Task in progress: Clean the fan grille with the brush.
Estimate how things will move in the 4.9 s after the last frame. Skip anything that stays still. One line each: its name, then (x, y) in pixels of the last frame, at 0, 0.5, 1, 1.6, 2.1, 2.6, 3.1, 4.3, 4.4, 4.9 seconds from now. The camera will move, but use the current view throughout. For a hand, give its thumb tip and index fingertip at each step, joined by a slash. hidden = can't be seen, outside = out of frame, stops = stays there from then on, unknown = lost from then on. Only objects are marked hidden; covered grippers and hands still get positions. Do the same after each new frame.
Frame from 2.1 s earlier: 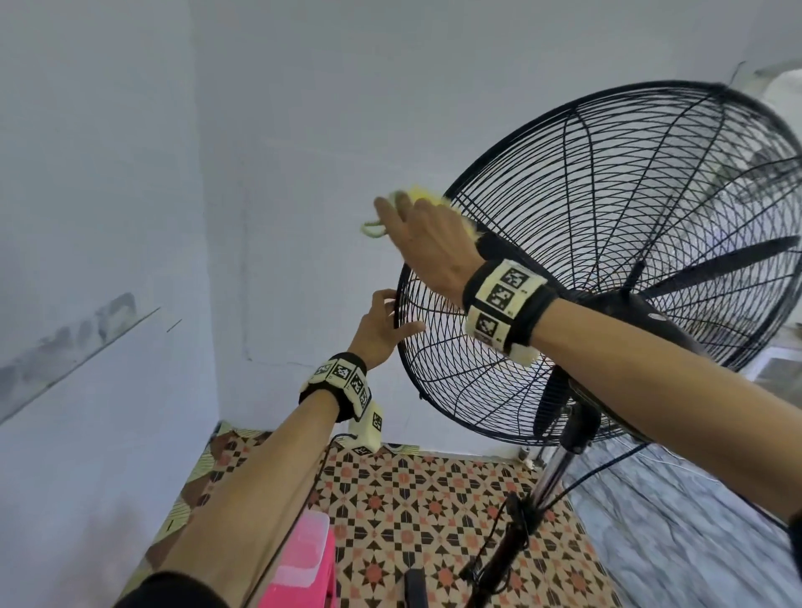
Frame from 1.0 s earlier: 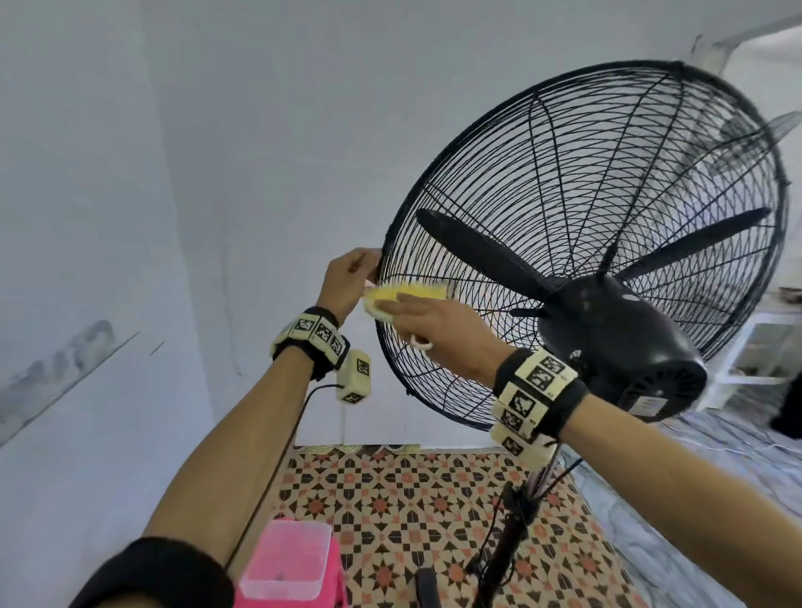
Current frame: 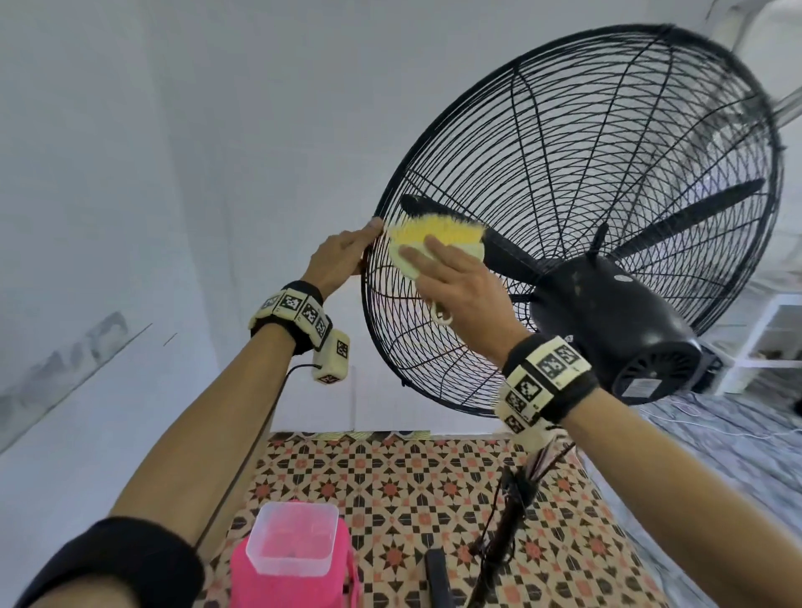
yellow-bristled hand brush: (435, 241) (424, 291) (433, 301) (486, 250) (485, 252) (525, 273) (489, 291) (518, 284) (510, 293) (503, 324)
right hand: (434, 300)/(420, 293) (434, 343)/(419, 338) (436, 349)/(429, 345) (483, 299)/(489, 308) (496, 305)/(491, 293) (532, 273)/(546, 287) (503, 299)/(509, 306) (535, 290)/(542, 302) (524, 293)/(531, 302) (492, 326)/(504, 320)

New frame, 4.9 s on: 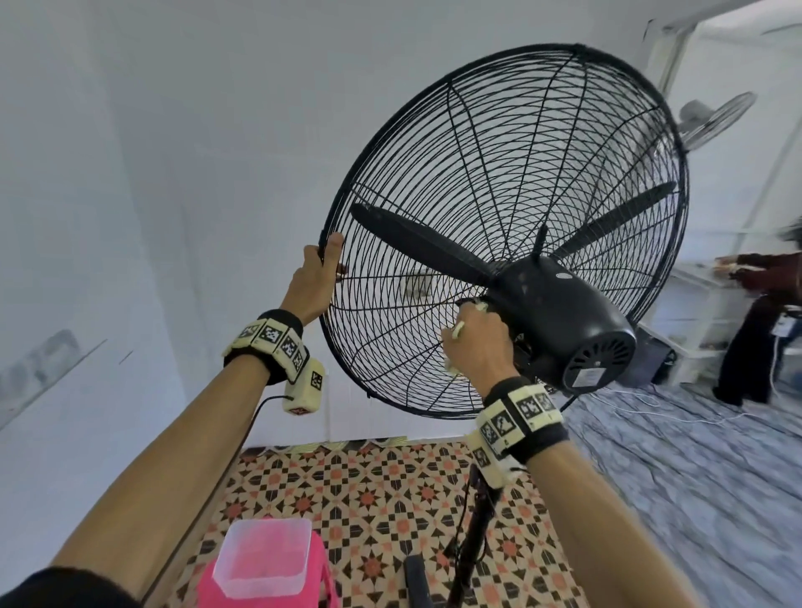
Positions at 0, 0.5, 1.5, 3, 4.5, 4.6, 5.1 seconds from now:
yellow-bristled hand brush: (461, 326) (487, 292) (430, 312) (315, 335) (335, 375) (328, 382) (334, 377)
left hand: (336, 231)/(333, 254) (333, 231)/(330, 252) (334, 229)/(330, 254) (336, 233)/(335, 262) (330, 246)/(322, 262) stops
right hand: (451, 328)/(462, 322) (459, 308)/(466, 313) (441, 325)/(448, 332) (269, 355)/(273, 339) (301, 409)/(300, 405) (293, 409)/(292, 405) (301, 416)/(299, 410)

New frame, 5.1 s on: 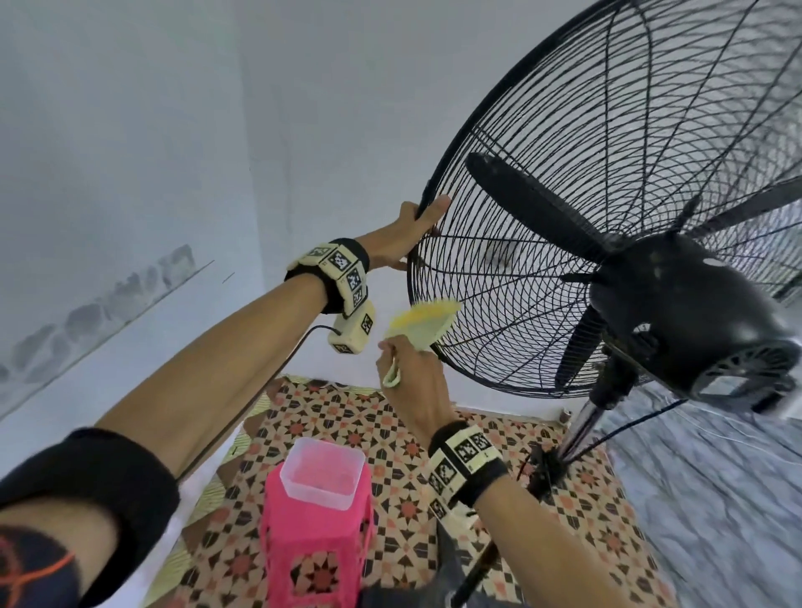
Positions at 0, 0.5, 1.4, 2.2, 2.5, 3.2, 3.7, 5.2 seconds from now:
yellow-bristled hand brush: (421, 325) (438, 320) (454, 305) (489, 309) (493, 343) (521, 319) (542, 332) (575, 277)
left hand: (441, 193)/(428, 210) (447, 196)/(435, 211) (440, 206)/(432, 228) (472, 235)/(443, 237) (475, 245)/(434, 237) (468, 256)/(430, 259) (469, 272)/(423, 264) (468, 275)/(419, 265)
right hand: (385, 356)/(384, 350) (413, 357)/(407, 349) (436, 339)/(429, 337) (479, 330)/(467, 337) (473, 351)/(467, 363) (508, 336)/(497, 346) (530, 345)/(517, 356) (535, 335)/(587, 275)

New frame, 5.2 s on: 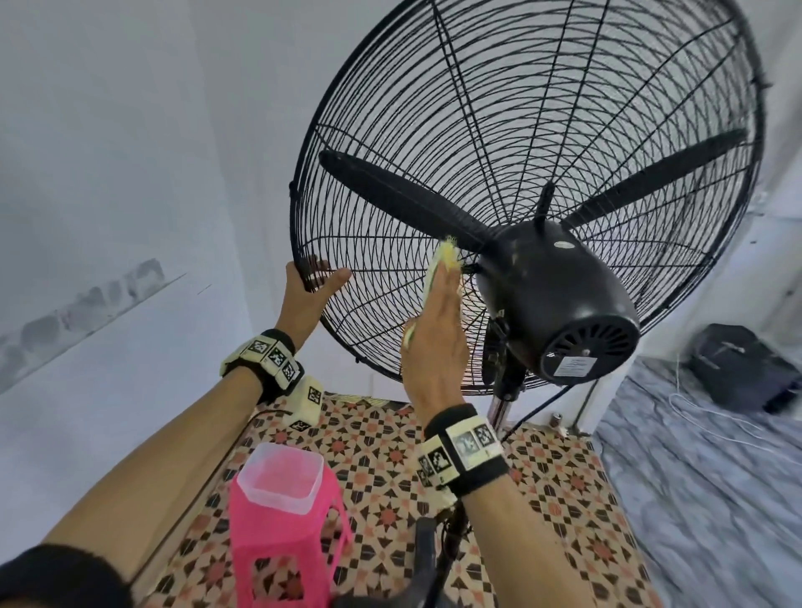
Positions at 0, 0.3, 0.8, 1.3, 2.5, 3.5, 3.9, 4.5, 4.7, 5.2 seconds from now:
yellow-bristled hand brush: (441, 266) (449, 279) (459, 277) (466, 321) (409, 328) (380, 341) (352, 358) (326, 371) (331, 363) (338, 374)
left hand: (347, 269)/(319, 264) (347, 267)/(321, 264) (345, 268)/(313, 264) (345, 268)/(316, 262) (345, 279)/(318, 260) (345, 282)/(323, 268) (339, 285)/(322, 270) (341, 298)/(330, 296) (342, 297)/(331, 289) (342, 302)/(331, 284)
right hand: (414, 325)/(446, 263) (413, 330)/(463, 280) (420, 331)/(462, 279) (428, 345)/(474, 305) (421, 335)/(431, 314) (385, 355)/(412, 327) (317, 363)/(359, 353) (320, 388)/(320, 392) (325, 376)/(325, 373) (325, 390)/(322, 390)

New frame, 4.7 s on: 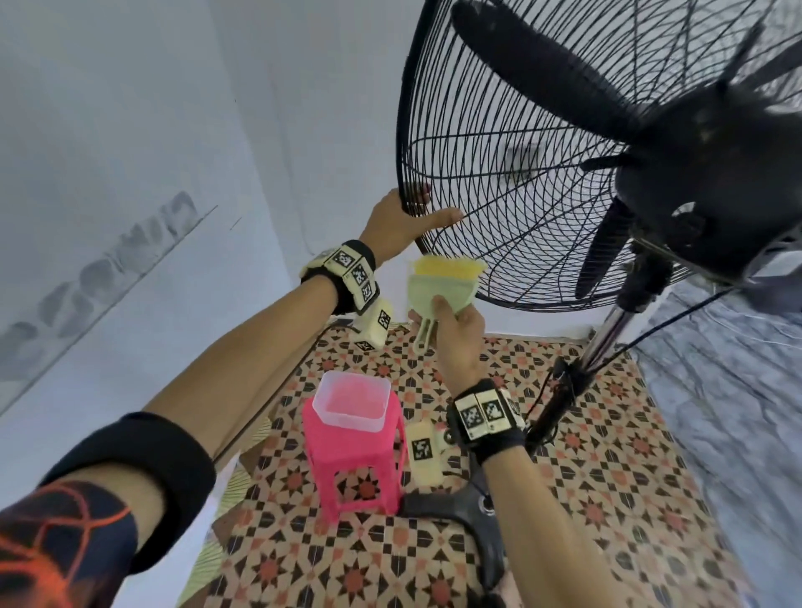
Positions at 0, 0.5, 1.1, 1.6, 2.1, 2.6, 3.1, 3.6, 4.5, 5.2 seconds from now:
yellow-bristled hand brush: (441, 286) (455, 298) (448, 293) (505, 324) (495, 318) (461, 303) (501, 312) (489, 288) (511, 262) (537, 278)
left hand: (460, 208)/(426, 203) (460, 215)/(426, 198) (456, 211)/(424, 194) (468, 235)/(438, 213) (463, 234)/(437, 220) (463, 233)/(437, 218) (466, 229)/(439, 215) (470, 215)/(447, 213) (481, 228)/(462, 234) (478, 227)/(452, 235)
right hand: (437, 301)/(434, 298) (443, 316)/(438, 315) (447, 303)/(442, 305) (493, 338)/(494, 341) (477, 333)/(478, 331) (456, 319)/(455, 313) (504, 324)/(509, 318) (503, 311)/(503, 299) (509, 285)/(516, 285) (526, 286)/(522, 287)

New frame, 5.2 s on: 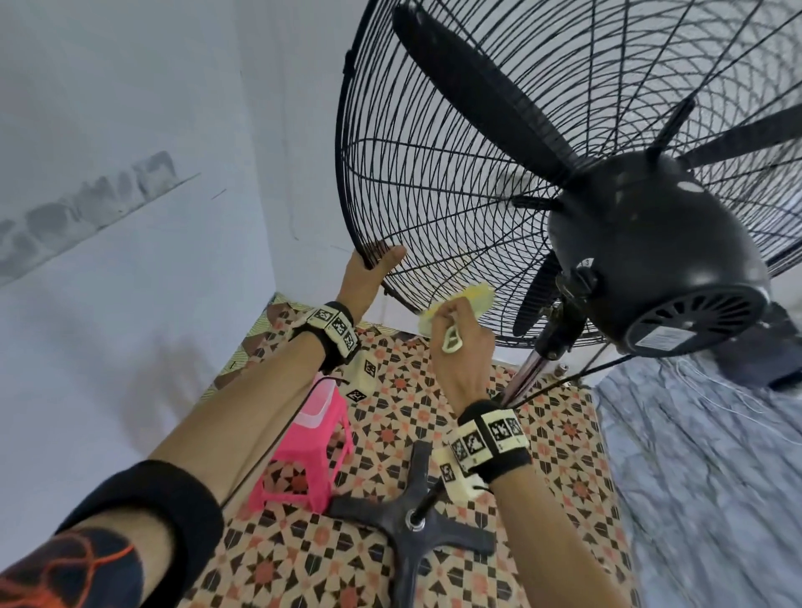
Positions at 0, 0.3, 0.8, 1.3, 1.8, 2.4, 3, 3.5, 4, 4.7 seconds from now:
yellow-bristled hand brush: (456, 307) (466, 311) (481, 289) (493, 272) (511, 288) (519, 250) (534, 268) (523, 247) (530, 265) (520, 282)
left hand: (404, 245)/(392, 248) (404, 244)/(391, 253) (406, 246)/(389, 248) (417, 264)/(379, 243) (418, 262)/(374, 239) (421, 262)/(373, 238) (420, 263)/(374, 241) (415, 268)/(375, 243) (424, 271)/(383, 243) (423, 289)/(405, 286)
right hand: (443, 313)/(440, 314) (444, 319)/(444, 320) (470, 300)/(465, 297) (488, 285)/(480, 288) (502, 298)/(500, 289) (497, 278)/(502, 265) (500, 300)/(511, 269) (486, 286)/(489, 264) (490, 302)/(495, 276) (502, 295)/(498, 293)

